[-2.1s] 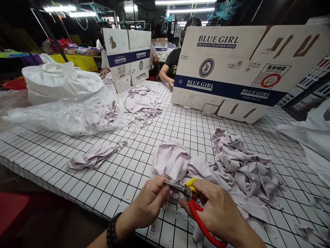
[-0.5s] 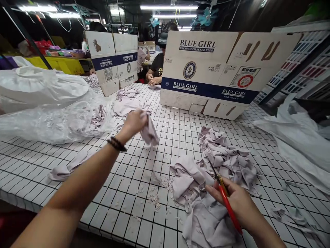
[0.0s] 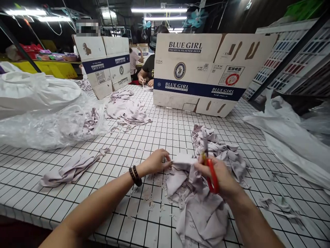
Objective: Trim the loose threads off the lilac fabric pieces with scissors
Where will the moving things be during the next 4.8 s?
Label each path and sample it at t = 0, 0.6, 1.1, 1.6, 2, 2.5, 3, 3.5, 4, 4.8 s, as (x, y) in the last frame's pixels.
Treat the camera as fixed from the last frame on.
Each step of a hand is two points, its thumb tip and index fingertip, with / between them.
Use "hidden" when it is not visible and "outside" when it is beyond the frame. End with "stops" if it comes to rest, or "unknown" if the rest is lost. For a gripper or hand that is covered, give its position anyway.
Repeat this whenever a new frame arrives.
red and yellow scissors: (208, 164) (168, 110) (163, 152) (150, 144) (155, 160) (149, 171) (152, 175) (152, 172) (151, 177) (159, 189)
lilac fabric piece: (180, 176) (143, 160) (137, 170) (139, 171) (126, 168) (120, 164) (114, 168) (112, 166) (117, 165) (116, 164)
left hand: (172, 164)/(169, 164) (151, 166)/(153, 168) (135, 173)/(133, 171) (143, 162)/(142, 163) (108, 162)/(103, 159) (140, 173)/(144, 178) (136, 187)/(142, 184) (134, 184)/(143, 187) (133, 183)/(143, 189) (138, 184)/(139, 197)
right hand: (192, 164)/(197, 164) (149, 120)/(155, 120) (158, 158)/(162, 156) (142, 148)/(144, 148) (154, 167)/(156, 163) (148, 179)/(147, 177) (141, 183)/(143, 176) (140, 178)/(143, 172) (140, 185)/(146, 181) (153, 196)/(163, 191)

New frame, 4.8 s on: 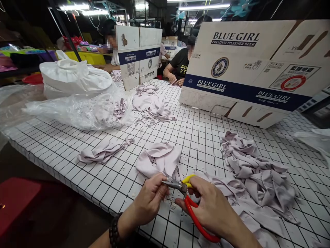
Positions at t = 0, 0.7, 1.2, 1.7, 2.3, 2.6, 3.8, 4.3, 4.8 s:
red and yellow scissors: (186, 193) (187, 193) (187, 193) (182, 164) (180, 169) (181, 189) (185, 177) (185, 188) (184, 188)
lilac fabric piece: (159, 160) (158, 160) (158, 161) (156, 162) (147, 162) (149, 162) (146, 169) (146, 175) (144, 173)
left hand: (168, 183)/(167, 196) (168, 181)/(167, 196) (168, 181)/(172, 191) (136, 167)/(141, 171) (164, 175)/(166, 179) (176, 170)/(177, 175) (163, 174)/(171, 178) (166, 178)/(168, 188) (166, 179)/(168, 188)
right hand: (179, 198)/(191, 197) (179, 194)/(198, 199) (177, 193)/(197, 200) (178, 170)/(184, 168) (177, 176)/(180, 174) (179, 191)/(184, 191) (174, 183)/(182, 180) (179, 194)/(189, 193) (178, 193)/(191, 194)

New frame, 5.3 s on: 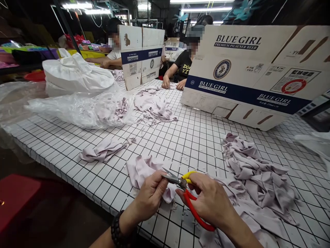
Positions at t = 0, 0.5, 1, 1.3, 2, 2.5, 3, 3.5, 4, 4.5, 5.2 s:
red and yellow scissors: (186, 188) (186, 190) (187, 189) (213, 179) (254, 202) (209, 187) (225, 201) (245, 226) (258, 229) (243, 238) (244, 238)
lilac fabric piece: (147, 172) (147, 172) (147, 172) (150, 173) (160, 113) stops
lilac fabric piece: hidden hidden hidden (200, 190) (212, 193) (207, 200) (210, 199) (234, 197) (233, 198) (239, 201) (240, 202)
left hand: (169, 178)/(173, 186) (169, 179)/(176, 187) (168, 179)/(172, 188) (161, 175)/(164, 176) (195, 154)/(195, 147) (200, 188)/(191, 189) (218, 219)/(214, 228) (236, 215)/(237, 227) (221, 204)/(223, 215) (217, 210)/(221, 223) (219, 211)/(220, 226)
right hand: (179, 188)/(192, 192) (180, 192)/(197, 196) (180, 190)/(199, 195) (198, 182)/(208, 188) (235, 199)/(242, 201) (205, 197)/(207, 189) (211, 202)/(211, 191) (218, 211)/(226, 212) (232, 219)/(236, 221) (232, 236)/outside (235, 231)/outside

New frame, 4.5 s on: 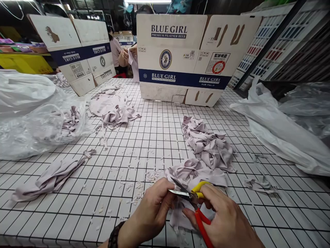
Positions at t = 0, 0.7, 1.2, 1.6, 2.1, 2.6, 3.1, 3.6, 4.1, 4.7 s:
red and yellow scissors: (196, 203) (195, 204) (195, 204) (208, 193) (183, 169) (195, 147) (149, 160) (178, 167) (160, 184) (176, 211)
lilac fabric piece: (188, 175) (188, 175) (187, 175) (185, 177) (160, 181) (116, 183) (114, 163) (137, 171) (131, 172) (135, 177)
left hand: (171, 192)/(176, 200) (172, 192)/(174, 204) (172, 191)/(172, 207) (167, 186)/(171, 197) (128, 179)/(131, 190) (79, 156)/(82, 162) (44, 127)/(47, 137) (89, 164)/(91, 166) (145, 197)/(149, 194) (147, 186)/(158, 185)
right hand: (189, 207)/(202, 209) (189, 202)/(203, 211) (189, 202)/(209, 215) (191, 194)/(204, 200) (172, 170)/(180, 171) (177, 151)/(186, 152) (139, 169)/(144, 167) (170, 169)/(174, 166) (165, 185)/(164, 187) (163, 235)/(167, 225)

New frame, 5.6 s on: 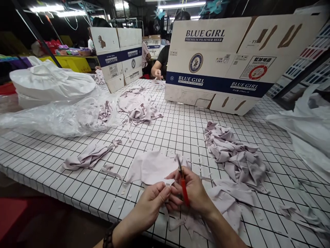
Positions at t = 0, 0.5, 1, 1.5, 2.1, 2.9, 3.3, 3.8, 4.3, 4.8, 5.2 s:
red and yellow scissors: (189, 187) (185, 177) (198, 193) (192, 197) (193, 198) (197, 196) (232, 189) (243, 196) (257, 216) (225, 176) (164, 163)
lilac fabric piece: (155, 168) (153, 166) (156, 168) (158, 169) (157, 169) (157, 169) (159, 171) (146, 121) stops
lilac fabric piece: (224, 207) (224, 207) (224, 207) (224, 207) (224, 207) (224, 207) (224, 207) (224, 207) (217, 197) (182, 184) (192, 185)
left hand: (174, 187)/(179, 195) (169, 185)/(177, 190) (172, 183)/(177, 193) (174, 185)/(174, 198) (173, 186)/(173, 199) (171, 182)/(176, 193) (159, 175)/(160, 167) (178, 135)/(179, 129) (181, 152)/(180, 155) (137, 171)/(145, 162) (150, 170)/(147, 166)

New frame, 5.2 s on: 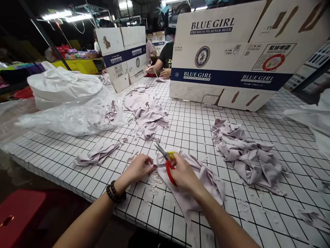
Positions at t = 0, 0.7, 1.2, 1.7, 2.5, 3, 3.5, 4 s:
red and yellow scissors: (169, 162) (175, 149) (183, 87) (203, 196) (202, 186) (189, 181) (194, 192) (192, 193)
lilac fabric piece: (199, 185) (190, 188) (158, 119) (158, 168) (157, 166) (150, 162) stops
left hand: (155, 168)/(152, 165) (160, 157)/(167, 177) (161, 115)/(168, 125) (169, 196)/(178, 188) (180, 194)/(184, 200) (172, 185)/(177, 192) (171, 181)/(176, 189) (173, 183)/(177, 190)
right hand: (168, 169)/(166, 165) (173, 155)/(175, 152) (172, 105)/(174, 93) (186, 186)/(188, 197) (183, 188)/(190, 185) (172, 183)/(182, 182) (187, 202)/(199, 198) (186, 200)/(196, 197)

